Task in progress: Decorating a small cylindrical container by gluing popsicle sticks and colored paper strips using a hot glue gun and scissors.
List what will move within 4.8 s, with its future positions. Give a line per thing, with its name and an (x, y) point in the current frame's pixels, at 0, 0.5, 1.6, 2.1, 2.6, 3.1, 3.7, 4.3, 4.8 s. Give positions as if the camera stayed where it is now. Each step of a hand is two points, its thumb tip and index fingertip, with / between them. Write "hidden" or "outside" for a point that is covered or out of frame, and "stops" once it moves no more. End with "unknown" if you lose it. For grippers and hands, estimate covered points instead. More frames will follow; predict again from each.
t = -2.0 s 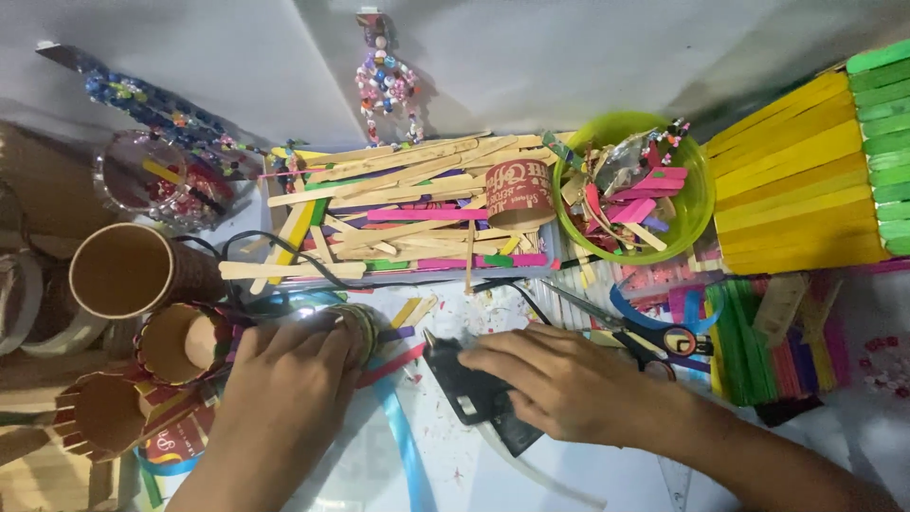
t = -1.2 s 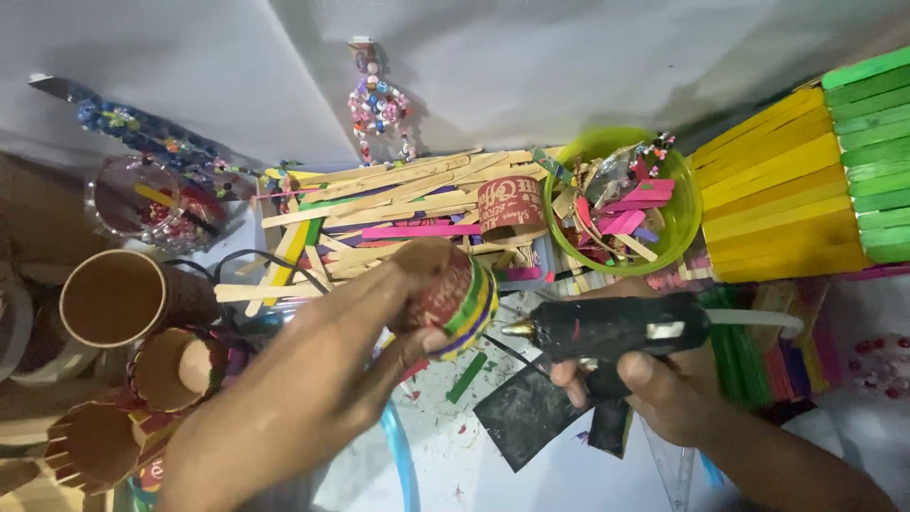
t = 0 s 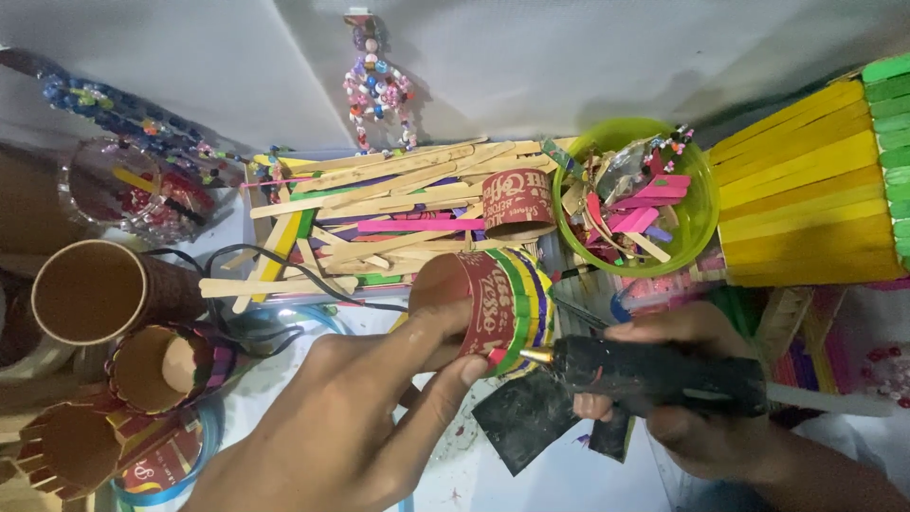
black hot glue gun: (654, 380) (640, 387) (631, 390) (628, 394) (628, 395) (630, 391) (623, 392) stops
left hand: (471, 371)/(489, 319) (475, 373)/(490, 317) (469, 371)/(489, 319) (468, 367)/(486, 314) (467, 365)/(490, 304) (469, 365)/(481, 295) stops
right hand: (657, 421)/(624, 332) (642, 432)/(619, 340) (626, 436)/(612, 340) (621, 440)/(605, 345) (625, 438)/(608, 342) (626, 432)/(615, 339) (618, 435)/(606, 340) (604, 433)/(598, 341) (607, 432)/(616, 343)

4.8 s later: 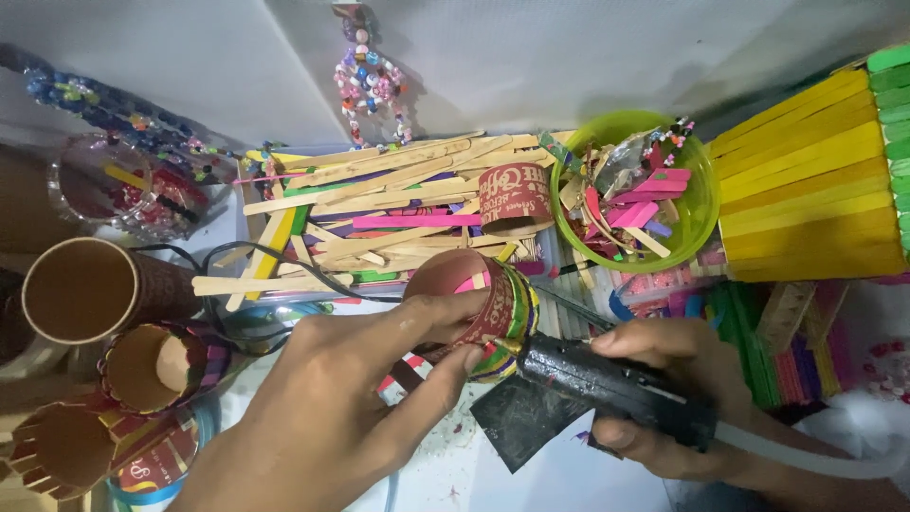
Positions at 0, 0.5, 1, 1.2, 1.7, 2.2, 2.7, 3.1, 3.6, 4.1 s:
right hand: (606, 431)/(615, 340) (612, 432)/(624, 345) (602, 432)/(621, 347) (605, 436)/(619, 348) (606, 434)/(621, 347) (610, 436)/(623, 346) (611, 433)/(624, 343) (614, 428)/(628, 342) (597, 425)/(618, 341) (573, 420)/(602, 350)

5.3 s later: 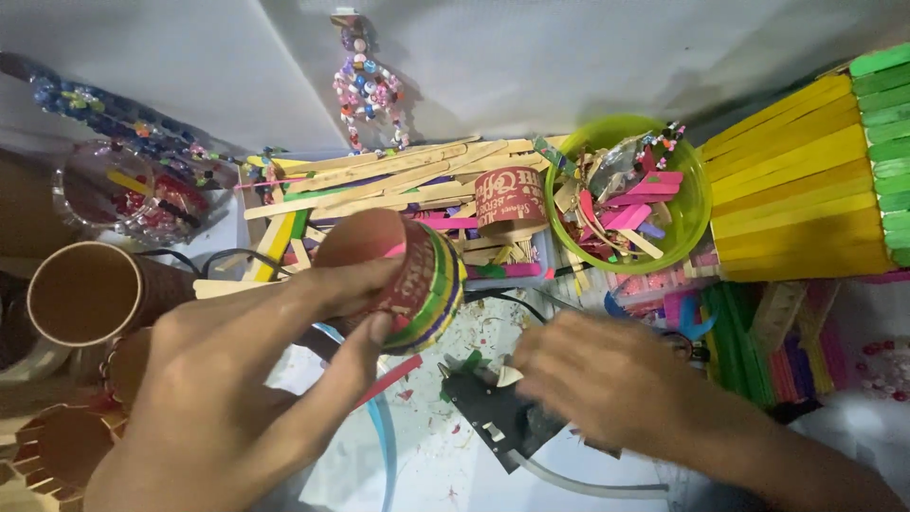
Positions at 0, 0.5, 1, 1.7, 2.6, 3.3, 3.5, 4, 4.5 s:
maroon paper cup with colored stripes: (394, 277) (446, 308) (455, 304) (468, 311) (473, 311) stops
left hand: (382, 329)/(387, 272) (432, 350)/(451, 306) (441, 344)/(467, 300) (463, 349)/(486, 304) (470, 353)/(487, 302) stops
right hand: (530, 389)/(521, 373) (559, 290)/(556, 266) (571, 335)/(566, 322) (515, 340)/(518, 332) (520, 342)/(518, 332) (515, 340)/(511, 333) (513, 341)/(513, 332) (532, 343)/(515, 332) (514, 371)/(511, 351)

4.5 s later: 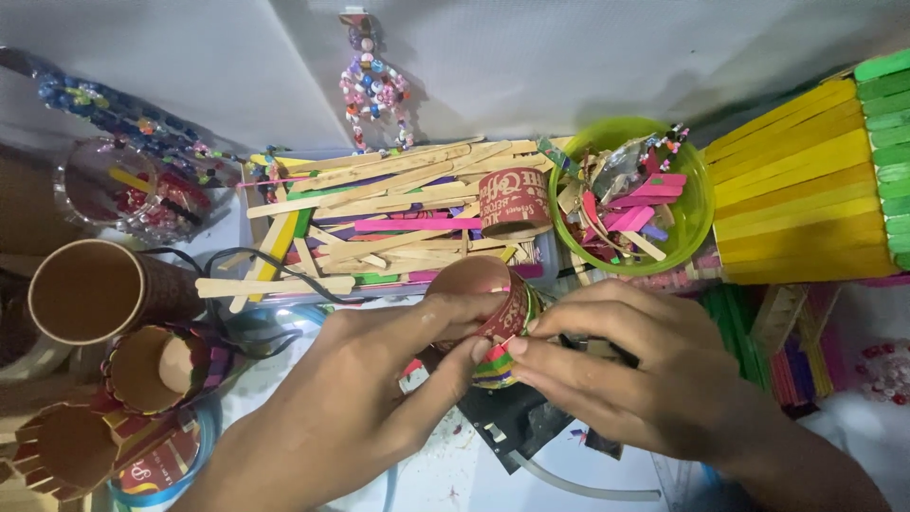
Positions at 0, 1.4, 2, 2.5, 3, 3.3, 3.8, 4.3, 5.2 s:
maroon paper cup with colored stripes: (483, 317) (483, 313) (482, 319) (480, 302) (469, 299) (481, 304) (478, 291) (479, 289) (425, 258)
left hand: (477, 354)/(498, 303) (480, 353)/(494, 303) (474, 350)/(494, 299) (466, 337)/(480, 274) (468, 341)/(474, 274) (465, 341)/(488, 244) (467, 334)/(470, 229) (493, 350)/(494, 254) (441, 335)/(407, 250)
right hand: (518, 373)/(516, 352) (530, 363)/(516, 345) (526, 392)/(504, 354) (591, 354)/(612, 349) (858, 410)/(835, 428) (634, 304)/(614, 299) (541, 393)/(551, 312) (522, 332)/(530, 303) (744, 240)/(704, 298)

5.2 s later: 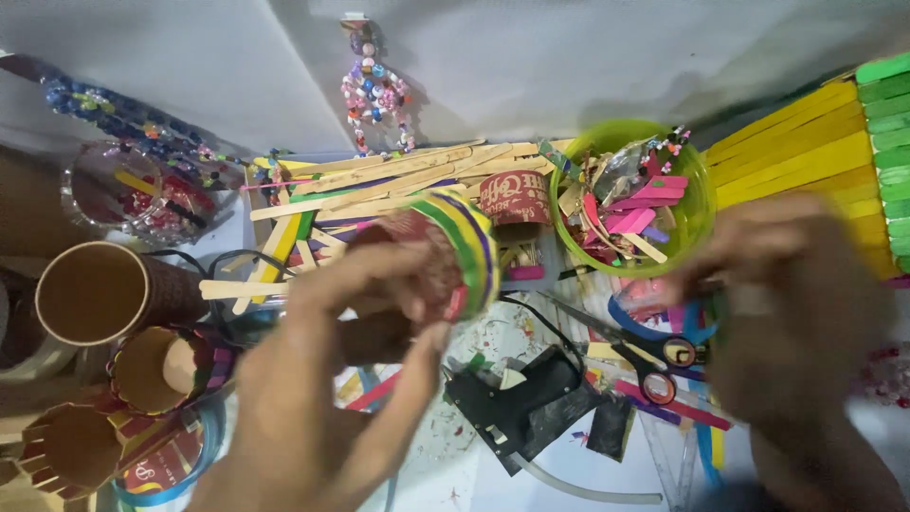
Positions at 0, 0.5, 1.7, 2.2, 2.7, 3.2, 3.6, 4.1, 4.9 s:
maroon paper cup with colored stripes: (427, 259) (442, 255) (500, 281) (512, 293) (510, 328) (497, 328) (498, 325) (506, 327) (512, 338)
left hand: (442, 335)/(408, 251) (438, 339)/(398, 260) (503, 351)/(494, 268) (492, 341)/(491, 255) (449, 334)/(488, 246) (455, 337)/(503, 254) (468, 338)/(502, 247) (463, 336)/(503, 257) (498, 373)/(521, 271)
right hand: (746, 241)/(706, 299) (681, 311)/(658, 283) (536, 357)/(569, 326) (534, 394)/(562, 274) (540, 367)/(544, 325) (520, 345)/(537, 322) (515, 364)/(502, 373) (582, 377)/(593, 333) (531, 367)/(535, 326)

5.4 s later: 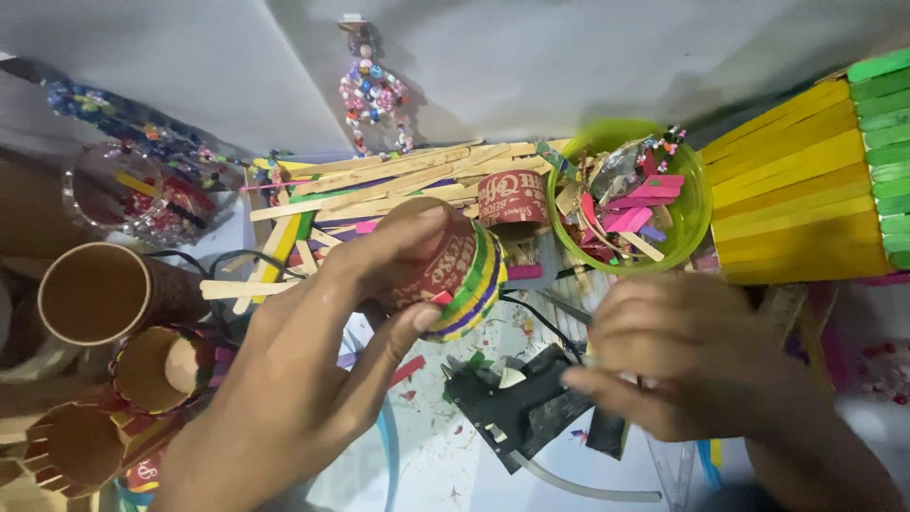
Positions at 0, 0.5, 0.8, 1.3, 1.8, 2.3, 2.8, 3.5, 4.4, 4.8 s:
maroon paper cup with colored stripes: (444, 270) (372, 250) (368, 284) (412, 343) (372, 329) (383, 329) (383, 329) (383, 329) hidden hidden
pinkish-red popsicle stick: (404, 373) (377, 391) (348, 459) (531, 464) (542, 411) (516, 407) (509, 375) (527, 389) (548, 300) (550, 298)
black-handled scissors: (569, 309) (569, 309) (569, 309) (569, 309) (569, 309) (569, 309) (614, 338) (673, 386) (559, 336) (553, 335)
left hand: (426, 321)/(430, 221) (382, 317)/(401, 228) (356, 340)/(397, 240) (380, 363)/(423, 323) (351, 374)/(392, 320) (498, 422)/(485, 347) (487, 395)/(503, 354) (492, 395)/(523, 356) (508, 332)/(540, 286) (507, 331)/(545, 285)
right hand: (562, 377)/(592, 374) (419, 392)/(418, 396) (389, 416)/(402, 410) (578, 463)/(539, 445) (534, 427)/(563, 377) (528, 398)/(539, 376) (658, 375)/(624, 335) (720, 458)/(703, 377) (567, 436)/(565, 291) (563, 442)/(566, 297)

